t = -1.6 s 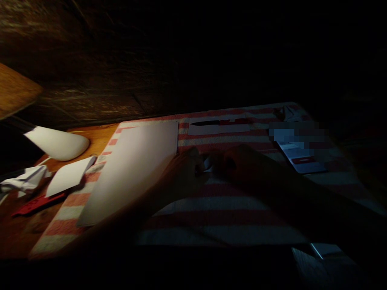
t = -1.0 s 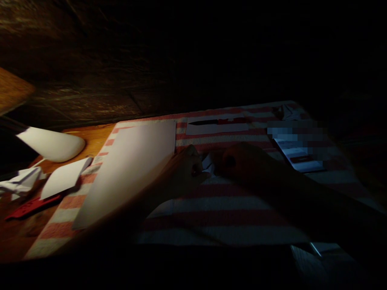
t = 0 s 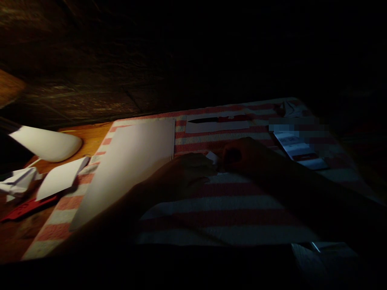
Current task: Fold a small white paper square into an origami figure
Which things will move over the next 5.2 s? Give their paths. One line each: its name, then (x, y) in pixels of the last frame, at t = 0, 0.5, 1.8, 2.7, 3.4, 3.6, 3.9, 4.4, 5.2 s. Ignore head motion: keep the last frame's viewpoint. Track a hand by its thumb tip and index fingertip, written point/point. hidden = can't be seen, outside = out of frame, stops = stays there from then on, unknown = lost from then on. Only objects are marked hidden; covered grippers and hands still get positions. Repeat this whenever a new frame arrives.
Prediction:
small white folded origami paper: (213, 160) (212, 162) (212, 164) (210, 168) (211, 163) (211, 162) (210, 162) (211, 159) (204, 148)
left hand: (207, 178)/(219, 176) (204, 174)/(216, 182) (212, 161)/(209, 166) (210, 159)/(206, 164) (207, 156)/(205, 158) (205, 154)/(203, 158) (204, 155)/(202, 159) (210, 160)/(207, 153) (195, 164)/(195, 133)
right hand: (222, 168)/(223, 166) (218, 167)/(226, 165) (212, 161)/(218, 160) (211, 157)/(218, 160) (213, 153)/(216, 156) (214, 151)/(217, 154) (212, 151)/(223, 157) (213, 154)/(219, 157) (224, 154)/(221, 155)

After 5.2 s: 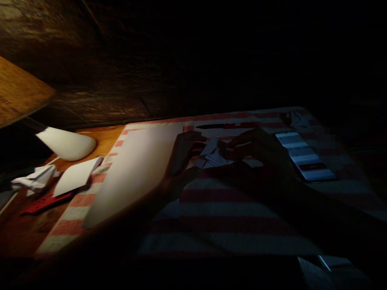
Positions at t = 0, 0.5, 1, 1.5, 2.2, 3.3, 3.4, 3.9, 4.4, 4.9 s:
left hand: (203, 169)/(203, 139) (214, 165)/(203, 146) (216, 167)/(203, 147) (218, 166)/(212, 157) (214, 164)/(208, 154) (212, 158)/(209, 151) (216, 163)/(212, 149) (213, 157)/(211, 147) (214, 161)/(211, 163) (218, 166)/(214, 156)
right hand: (231, 160)/(229, 161) (231, 162)/(225, 155) (225, 166)/(222, 156) (222, 169)/(224, 152) (223, 164)/(220, 157) (222, 168)/(224, 173) (221, 169)/(224, 172) (226, 165)/(224, 167) (222, 170)/(224, 166) (219, 168)/(224, 153)

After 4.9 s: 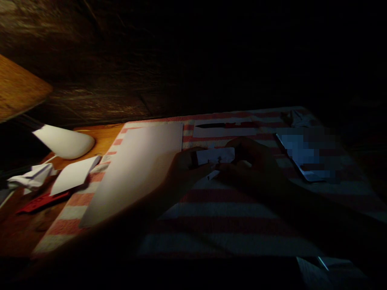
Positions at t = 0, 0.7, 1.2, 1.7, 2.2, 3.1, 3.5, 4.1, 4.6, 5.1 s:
small white folded origami paper: (216, 160) (211, 165) (213, 164) (212, 162) (210, 158) (215, 161) (218, 161) (216, 162) (217, 164) (216, 169)
left hand: (218, 165)/(214, 156) (217, 164)/(214, 159) (211, 155)/(208, 161) (211, 155)/(210, 149) (213, 163)/(205, 148) (215, 166)/(217, 163) (214, 164)/(213, 166) (211, 163)/(216, 161) (210, 166)/(217, 161) (213, 181)/(220, 173)
right hand: (219, 168)/(224, 153) (221, 167)/(224, 160) (220, 169)/(216, 157) (223, 168)/(224, 171) (219, 174)/(218, 170) (220, 161)/(224, 163) (223, 167)/(225, 167) (228, 162)/(231, 164) (226, 164)/(235, 169) (223, 182)/(221, 174)

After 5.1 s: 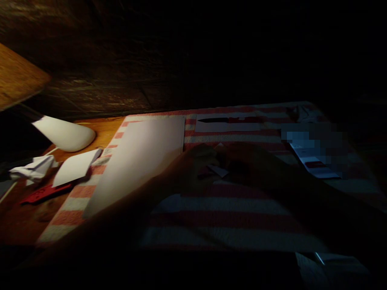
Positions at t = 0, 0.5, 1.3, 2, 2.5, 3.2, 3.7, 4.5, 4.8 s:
small white folded origami paper: (218, 164) (217, 161) (218, 162) (216, 156) (213, 156) (219, 155) (220, 158) (220, 151) (218, 154)
left hand: (215, 176)/(222, 168) (211, 172)/(215, 173) (215, 168)/(214, 168) (212, 166)/(208, 164) (212, 167)/(207, 151) (208, 168)/(221, 171) (210, 168)/(224, 167) (217, 152)/(216, 155) (215, 152)/(216, 154)
right hand: (225, 177)/(223, 170) (223, 171)/(220, 170) (223, 166)/(223, 165) (226, 163)/(233, 161) (225, 161)/(231, 157) (226, 167)/(223, 164) (230, 174)/(223, 164) (229, 155)/(228, 152) (227, 159)/(230, 153)

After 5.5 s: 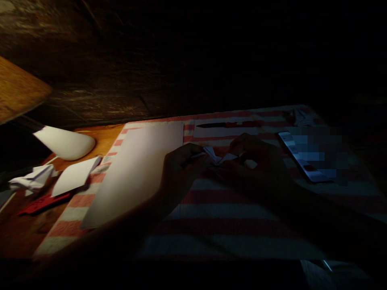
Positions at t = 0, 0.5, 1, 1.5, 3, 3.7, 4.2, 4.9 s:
small white folded origami paper: (218, 160) (217, 163) (217, 171) (217, 167) (215, 174) (216, 168) (214, 162) (208, 149)
left hand: (211, 158)/(211, 158) (210, 160)/(207, 164) (211, 162)/(202, 169) (218, 165)/(212, 171) (222, 169)/(210, 170) (219, 170)/(209, 162) (217, 168)/(211, 150) (211, 156)/(207, 145)
right hand: (225, 164)/(229, 161) (224, 161)/(228, 160) (223, 161)/(235, 165) (221, 168)/(227, 165) (219, 168)/(225, 165) (218, 168)/(224, 164) (225, 175)/(229, 176) (236, 152)/(229, 145)

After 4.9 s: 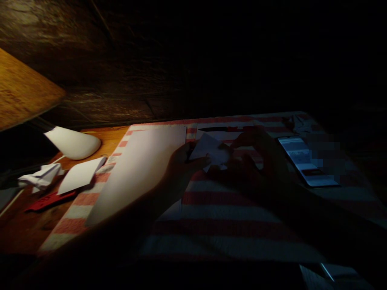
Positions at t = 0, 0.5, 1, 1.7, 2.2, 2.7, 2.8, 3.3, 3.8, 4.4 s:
small white folded origami paper: (210, 151) (216, 159) (214, 161) (212, 166) (208, 164) (210, 166) (208, 165) (206, 157) (207, 160) (218, 163)
left hand: (212, 159)/(208, 148) (221, 169)/(216, 161) (218, 165)/(215, 164) (222, 169)/(218, 162) (218, 166)/(216, 155) (221, 169)/(218, 159) (219, 167)/(218, 158) (213, 161)/(209, 154) (215, 162)/(214, 157) (221, 168)/(218, 161)
right hand: (237, 155)/(230, 148) (218, 172)/(218, 170) (216, 174)/(219, 175) (220, 169)/(225, 175) (225, 158)/(226, 167) (224, 170)/(230, 170) (224, 165)/(230, 169) (213, 177)/(225, 181) (217, 183)/(219, 177) (222, 169)/(224, 159)

